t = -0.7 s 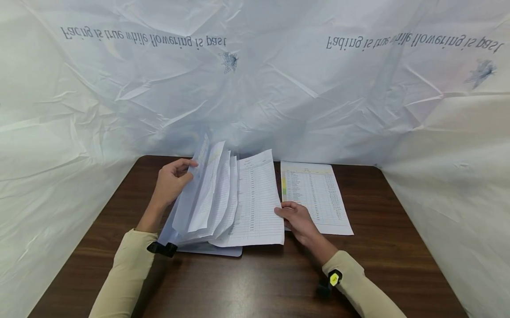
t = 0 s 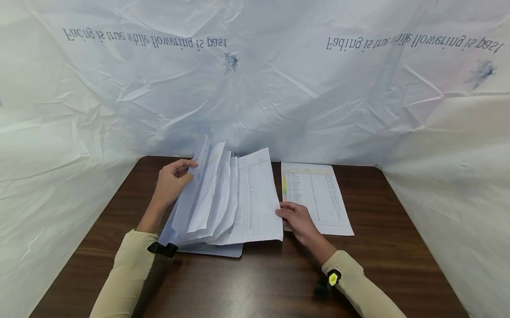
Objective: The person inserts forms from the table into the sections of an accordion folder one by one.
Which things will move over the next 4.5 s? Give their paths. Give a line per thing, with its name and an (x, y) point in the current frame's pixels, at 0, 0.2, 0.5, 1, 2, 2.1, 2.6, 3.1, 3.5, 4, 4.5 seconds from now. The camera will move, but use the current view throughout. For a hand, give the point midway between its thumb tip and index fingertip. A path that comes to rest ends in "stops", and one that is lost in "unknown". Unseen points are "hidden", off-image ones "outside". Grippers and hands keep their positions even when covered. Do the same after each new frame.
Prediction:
white form with plain printed table: (248, 201) (247, 201) (245, 201) (243, 202) (240, 205) (240, 205) (238, 205) hidden hidden hidden hidden
right hand: (277, 210) (276, 210) (268, 210) (260, 214) (244, 215) (243, 215) (238, 216) (244, 214) (268, 203) (314, 195) (343, 200)

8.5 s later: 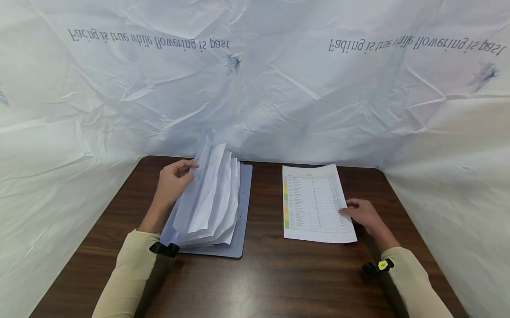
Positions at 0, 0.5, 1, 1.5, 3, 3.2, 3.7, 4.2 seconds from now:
form with yellow and green stripe: (315, 203) (315, 204) (316, 200) (311, 195) (279, 203) (276, 204) (269, 203) (260, 204)
right hand: (346, 209) (346, 213) (347, 211) (342, 208) (309, 214) (306, 215) (299, 214) (290, 214)

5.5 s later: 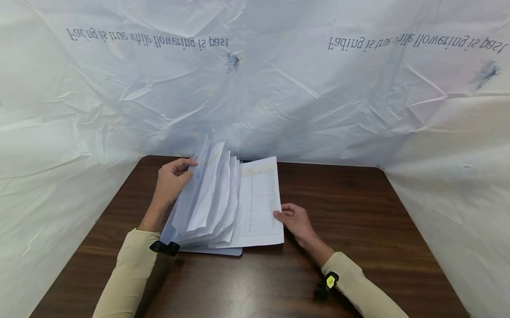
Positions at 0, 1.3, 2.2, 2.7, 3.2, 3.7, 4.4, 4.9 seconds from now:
right hand: (277, 213) (280, 218) (269, 219) (259, 215) (250, 212) (245, 212) stops

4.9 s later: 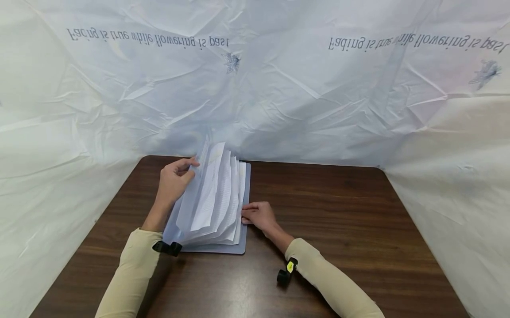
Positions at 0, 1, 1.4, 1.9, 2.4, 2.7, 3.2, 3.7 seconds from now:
left hand: (194, 169) (201, 170) (208, 173) (214, 176) (227, 182) (235, 185) (241, 192) (243, 198)
right hand: (242, 212) (248, 219) (247, 223) stops

